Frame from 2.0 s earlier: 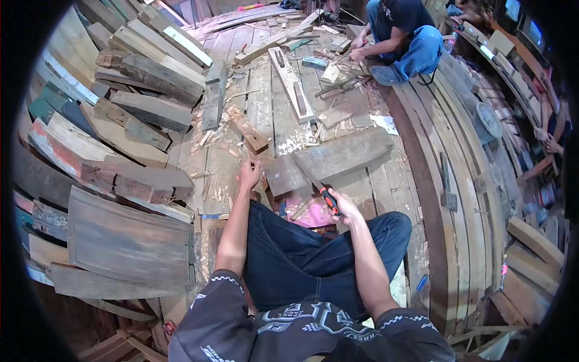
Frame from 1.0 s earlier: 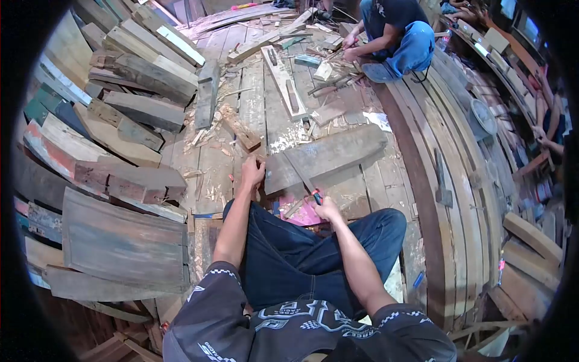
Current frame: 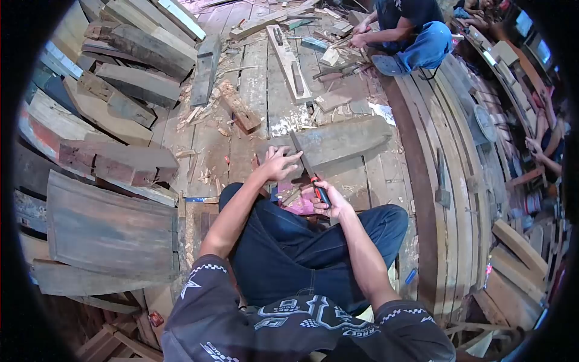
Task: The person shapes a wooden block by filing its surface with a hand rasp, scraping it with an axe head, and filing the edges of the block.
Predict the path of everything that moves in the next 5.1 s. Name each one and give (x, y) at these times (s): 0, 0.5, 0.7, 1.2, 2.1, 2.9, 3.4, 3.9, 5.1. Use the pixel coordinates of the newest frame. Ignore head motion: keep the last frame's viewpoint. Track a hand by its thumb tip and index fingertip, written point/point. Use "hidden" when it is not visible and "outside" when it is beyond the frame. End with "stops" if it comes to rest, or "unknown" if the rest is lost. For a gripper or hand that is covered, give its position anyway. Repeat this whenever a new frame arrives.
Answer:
hand rasp with red and black handle: (308, 169) (305, 170) (306, 171) (311, 181) (304, 155) (323, 156) (332, 155) (325, 156) (271, 160)
left hand: (295, 168)/(301, 154) (292, 157)/(293, 149) (278, 145)/(272, 135) (273, 144)/(267, 135) (274, 144)/(258, 135) (276, 176)/(267, 134) (273, 166)/(262, 128) (282, 161)/(258, 128) (266, 130)/(272, 135)
right hand: (316, 183)/(304, 193) (313, 189)/(312, 190) (313, 200)/(321, 192) (315, 207)/(321, 199) (307, 179)/(314, 173) (325, 172)/(328, 174) (329, 169)/(330, 173) (321, 176)/(325, 177) (437, 170)/(443, 169)

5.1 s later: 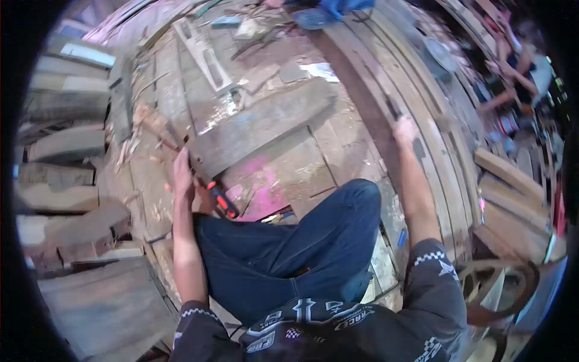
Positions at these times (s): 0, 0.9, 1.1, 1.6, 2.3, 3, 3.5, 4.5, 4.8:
hand rasp with red and black handle: (204, 179) (180, 175) (178, 175) stops
short-handled axe: (406, 129) (268, 130) (267, 127) (268, 131) (305, 121) (243, 130) (288, 123) (277, 122) (257, 131)
left hand: (185, 149)/(195, 150) (159, 157)/(172, 162) stops
right hand: (401, 121)/(406, 117) (272, 131)/(259, 118) (277, 141)/(261, 136) (278, 144)/(271, 137) (310, 112)/(310, 130) (249, 128)/(254, 141) (290, 119)/(298, 136) (278, 118)/(290, 133) (259, 128)/(269, 143)

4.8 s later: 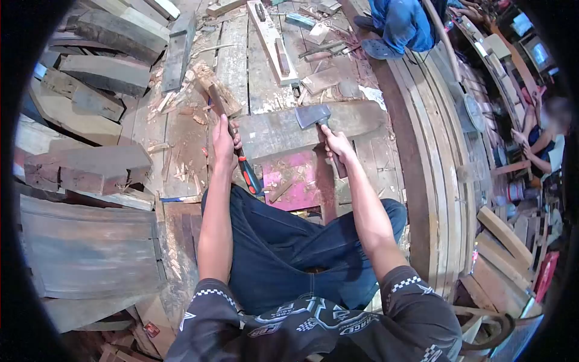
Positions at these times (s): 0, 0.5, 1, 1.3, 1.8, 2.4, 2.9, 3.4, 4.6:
short-handled axe: (320, 129) (337, 123) (352, 136) (357, 131) (335, 131) (355, 136) (322, 134) (335, 135) (312, 139)
right hand: (322, 126)/(325, 143) (339, 127)/(339, 142) (352, 121)/(359, 136) (352, 119)/(367, 119) (328, 122)/(348, 116) (353, 123)/(362, 124) (315, 125)/(330, 118) (331, 125)/(348, 119) (307, 130)/(325, 122)

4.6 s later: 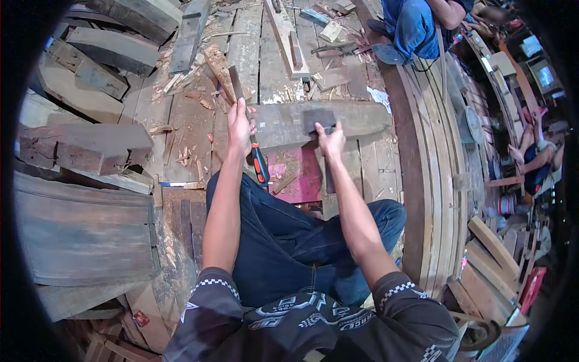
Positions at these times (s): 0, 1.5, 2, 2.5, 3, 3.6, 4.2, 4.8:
hand rasp with red and black handle: (248, 128) (236, 129) (234, 131) stops
short-handled axe: (322, 134) (309, 137) (259, 128) (321, 138) (283, 131) (275, 131) (346, 130) (297, 119)
left hand: (240, 100)/(249, 107) (220, 100)/(231, 107) stops
right hand: (318, 125)/(336, 119) (304, 125)/(324, 119) (251, 127)/(269, 112) (316, 128)/(334, 126) (277, 123)/(297, 112) (268, 126)/(289, 118) (346, 119)/(359, 121) (291, 107)/(311, 108)

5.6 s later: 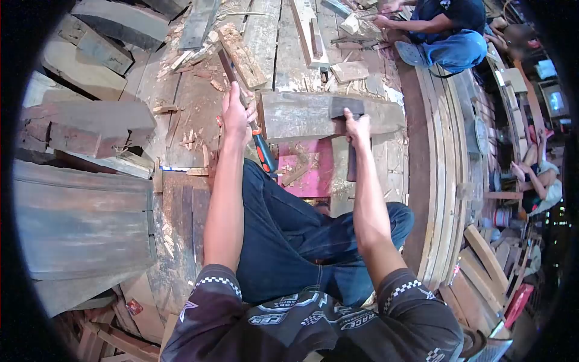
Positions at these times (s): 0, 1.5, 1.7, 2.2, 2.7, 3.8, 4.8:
short-handled axe: (349, 122) (283, 120) (326, 117) (310, 118) (337, 121) (335, 127) (309, 116)
left hand: (232, 82)/(245, 91) (217, 87)/(231, 95) (220, 86)/(233, 94) (225, 86)/(238, 94) (226, 85)/(239, 94) (228, 84)/(240, 93) (231, 84)/(243, 92)
right hand: (347, 109)/(357, 119) (277, 111)/(297, 113) (324, 107)/(338, 112) (305, 106)/(329, 109) (339, 105)/(359, 112) (333, 116)/(350, 123) (302, 104)/(324, 108)

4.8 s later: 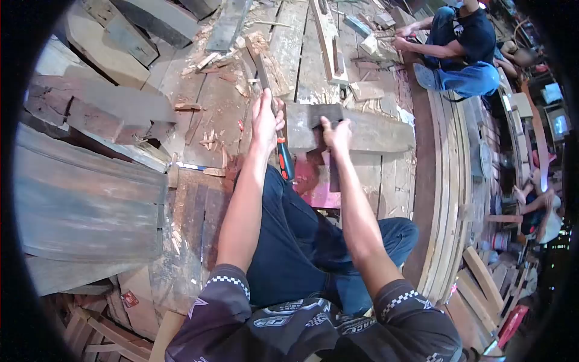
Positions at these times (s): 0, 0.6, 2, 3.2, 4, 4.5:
short-handled axe: (328, 129) (349, 127) (297, 126) (386, 136) (391, 150) (335, 133)
right hand: (323, 118)/(343, 124) (348, 116)/(364, 123) (295, 123)/(315, 121) (386, 127)/(402, 125) (395, 140)/(407, 139) (335, 124)/(354, 117)

